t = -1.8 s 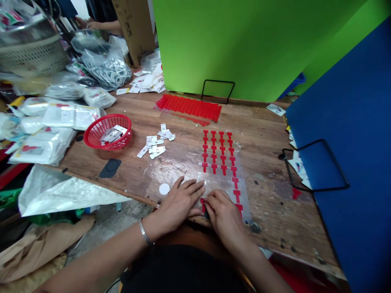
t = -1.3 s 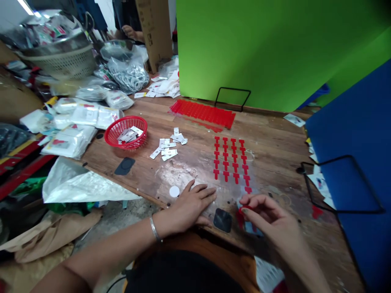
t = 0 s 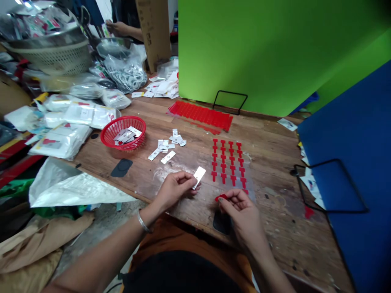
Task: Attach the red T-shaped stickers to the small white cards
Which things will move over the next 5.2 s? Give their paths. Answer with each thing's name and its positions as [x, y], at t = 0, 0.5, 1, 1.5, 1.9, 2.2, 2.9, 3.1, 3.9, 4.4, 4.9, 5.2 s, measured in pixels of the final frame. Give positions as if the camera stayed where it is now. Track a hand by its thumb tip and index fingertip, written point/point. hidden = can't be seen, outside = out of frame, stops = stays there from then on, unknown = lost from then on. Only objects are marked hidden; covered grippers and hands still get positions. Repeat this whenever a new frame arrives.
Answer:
red T-shaped sticker: [221, 198] [215, 192] [215, 192] [217, 192] [216, 191] [217, 191] [216, 191] [216, 191] [214, 188] [215, 190] stops
small white card: [199, 177] [210, 190] [211, 189] [210, 191] [211, 189] [211, 190] [211, 189] [211, 190] [211, 190] [213, 192] stops
left hand: [199, 179]/[196, 181] [218, 200]/[214, 189] [217, 200]/[217, 189] [218, 200]/[218, 189] [217, 198]/[218, 187] [217, 199]/[218, 187] [216, 199]/[218, 187] [216, 199]/[218, 187] [218, 190]/[215, 187] [219, 193]/[217, 189] stops
right hand: [218, 197]/[225, 197] [214, 191]/[220, 191] [215, 191]/[219, 190] [215, 191]/[222, 190] [214, 192]/[221, 191] [213, 192]/[221, 191] [214, 192]/[220, 191] [214, 192]/[220, 191] [219, 189]/[220, 191] [219, 186]/[222, 190] [219, 188]/[223, 189] [220, 188]/[228, 180]

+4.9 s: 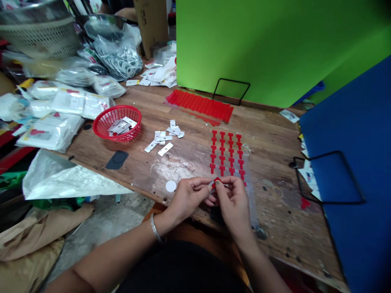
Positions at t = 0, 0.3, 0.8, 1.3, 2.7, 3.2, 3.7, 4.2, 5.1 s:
red T-shaped sticker: [216, 182] [215, 182] [209, 186] hidden hidden hidden hidden hidden hidden
red T-shaped sticker: hidden hidden hidden hidden [235, 213] [237, 218] [239, 201] [222, 200] [210, 190]
small white card: [165, 149] [165, 149] [165, 149] [165, 149] [165, 149] [165, 149] [165, 149] [167, 146] [204, 185]
left hand: [219, 187]/[220, 182] [217, 186]/[217, 181] [217, 189]/[212, 189] [121, 119]/[120, 111] [225, 218]/[233, 205] [225, 219]/[231, 205] [201, 179]/[201, 175] [170, 152]/[172, 147] [212, 194]/[209, 184]
right hand: [217, 180]/[221, 182] [218, 180]/[227, 173] [210, 182]/[211, 188] [229, 186]/[227, 184] [240, 209]/[235, 202] [243, 212]/[243, 216] [239, 202]/[246, 202] [220, 199]/[228, 198] [209, 188]/[215, 188]

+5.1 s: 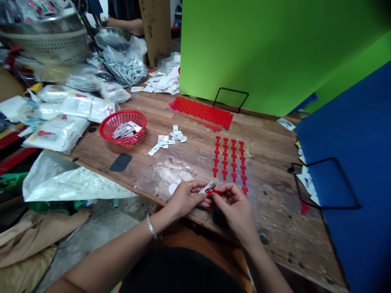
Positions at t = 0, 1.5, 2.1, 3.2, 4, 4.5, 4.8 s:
red T-shaped sticker: [213, 193] [214, 192] [215, 190] [214, 182] [213, 184] [162, 142] hidden
small white card: [208, 188] [209, 189] [212, 191] [211, 186] [211, 187] [160, 143] hidden
left hand: [215, 197]/[212, 187] [216, 192]/[214, 189] [217, 192]/[215, 188] [215, 190]/[216, 183] [217, 191]/[215, 188] [158, 144]/[160, 143] [146, 130]/[145, 128]
right hand: [212, 191]/[218, 191] [212, 191]/[216, 191] [220, 186]/[222, 191] [216, 181]/[220, 185] [215, 184]/[215, 189] [218, 186]/[212, 186] [225, 192]/[220, 191]

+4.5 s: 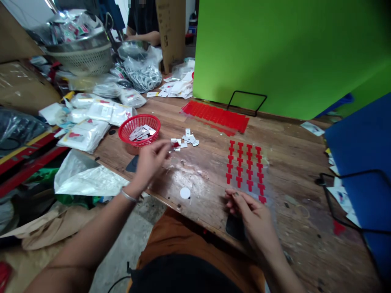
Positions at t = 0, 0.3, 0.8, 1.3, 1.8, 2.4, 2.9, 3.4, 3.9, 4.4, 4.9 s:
red T-shaped sticker: hidden hidden hidden hidden hidden [267, 234] [266, 238] [275, 242] [275, 225] [263, 221] [261, 221]
small white card: [183, 145] [183, 145] [183, 147] [230, 203] [225, 202] [244, 217] [254, 215] [254, 214] [260, 216] [255, 215] [254, 216]
clear plastic sheet of red stickers: [245, 177] [245, 177] [245, 177] [245, 177] [245, 177] [245, 177] [250, 185] stops
left hand: [172, 147]/[174, 146] [160, 134]/[159, 132] [180, 148]/[180, 147] [222, 201]/[226, 193] [232, 203]/[226, 205] [255, 220]/[245, 218] [263, 217]/[254, 215] [266, 214]/[256, 215] [278, 231]/[260, 213] [268, 231]/[262, 218] [264, 232]/[259, 217]
right hand: [232, 193]/[225, 192] [240, 200]/[234, 198] [242, 204]/[235, 203] [236, 207]/[232, 197] [240, 211]/[238, 207] [270, 229]/[266, 231] [270, 235]/[260, 228] [290, 243]/[288, 247] [274, 222]/[281, 225] [261, 219]/[266, 220] [258, 220]/[263, 219]

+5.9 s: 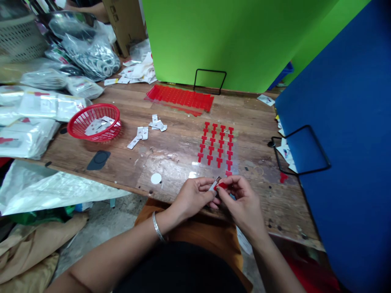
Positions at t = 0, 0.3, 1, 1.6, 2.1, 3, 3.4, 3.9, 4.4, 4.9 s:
red T-shaped sticker: [221, 186] [218, 183] [217, 181] [216, 182] [213, 185] hidden hidden hidden hidden hidden
small white card: [215, 184] [215, 184] [215, 184] [214, 186] [212, 190] [89, 118] stops
small white card: hidden hidden hidden hidden hidden hidden [142, 132] [181, 161] [175, 156] [174, 158]
left hand: [224, 195]/[222, 185] [223, 186]/[220, 183] [222, 186]/[219, 181] [222, 187]/[220, 183] [219, 187]/[218, 185] [142, 139]/[141, 137] [141, 134]/[139, 134] [180, 166]/[178, 154] [173, 158]/[175, 161] [174, 161]/[175, 165]
right hand: [219, 186]/[223, 184] [220, 188]/[220, 184] [223, 179]/[222, 180] [218, 179]/[230, 169] [215, 175]/[214, 182] [205, 179]/[206, 180] [206, 179]/[206, 181] [184, 167]/[187, 162] [187, 173]/[183, 158] [188, 169]/[177, 159]

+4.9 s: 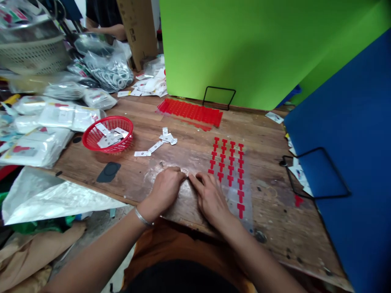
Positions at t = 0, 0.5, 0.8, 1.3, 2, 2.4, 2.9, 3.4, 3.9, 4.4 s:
red T-shaped sticker: [241, 209] [242, 208] [241, 210] [241, 208] [243, 203] [238, 201] [237, 201] stops
small white card: [184, 173] [199, 178] [228, 195] [225, 194] [232, 194] [232, 197] [231, 198] stops
left hand: [184, 177]/[185, 181] [199, 183]/[199, 183] [234, 198]/[227, 197] [228, 194]/[224, 193] [239, 204]/[235, 194] [236, 208]/[238, 198] [236, 209]/[238, 198] [240, 211]/[238, 199] [240, 205]/[235, 199] [244, 204]/[238, 200]
right hand: [199, 186]/[187, 174] [244, 203]/[242, 207] [244, 207]/[243, 209] [246, 209]/[239, 208] [242, 202]/[248, 202] [237, 199]/[243, 200] [237, 200]/[240, 200] [236, 201]/[238, 200] [235, 202]/[237, 200] [243, 200]/[242, 199]

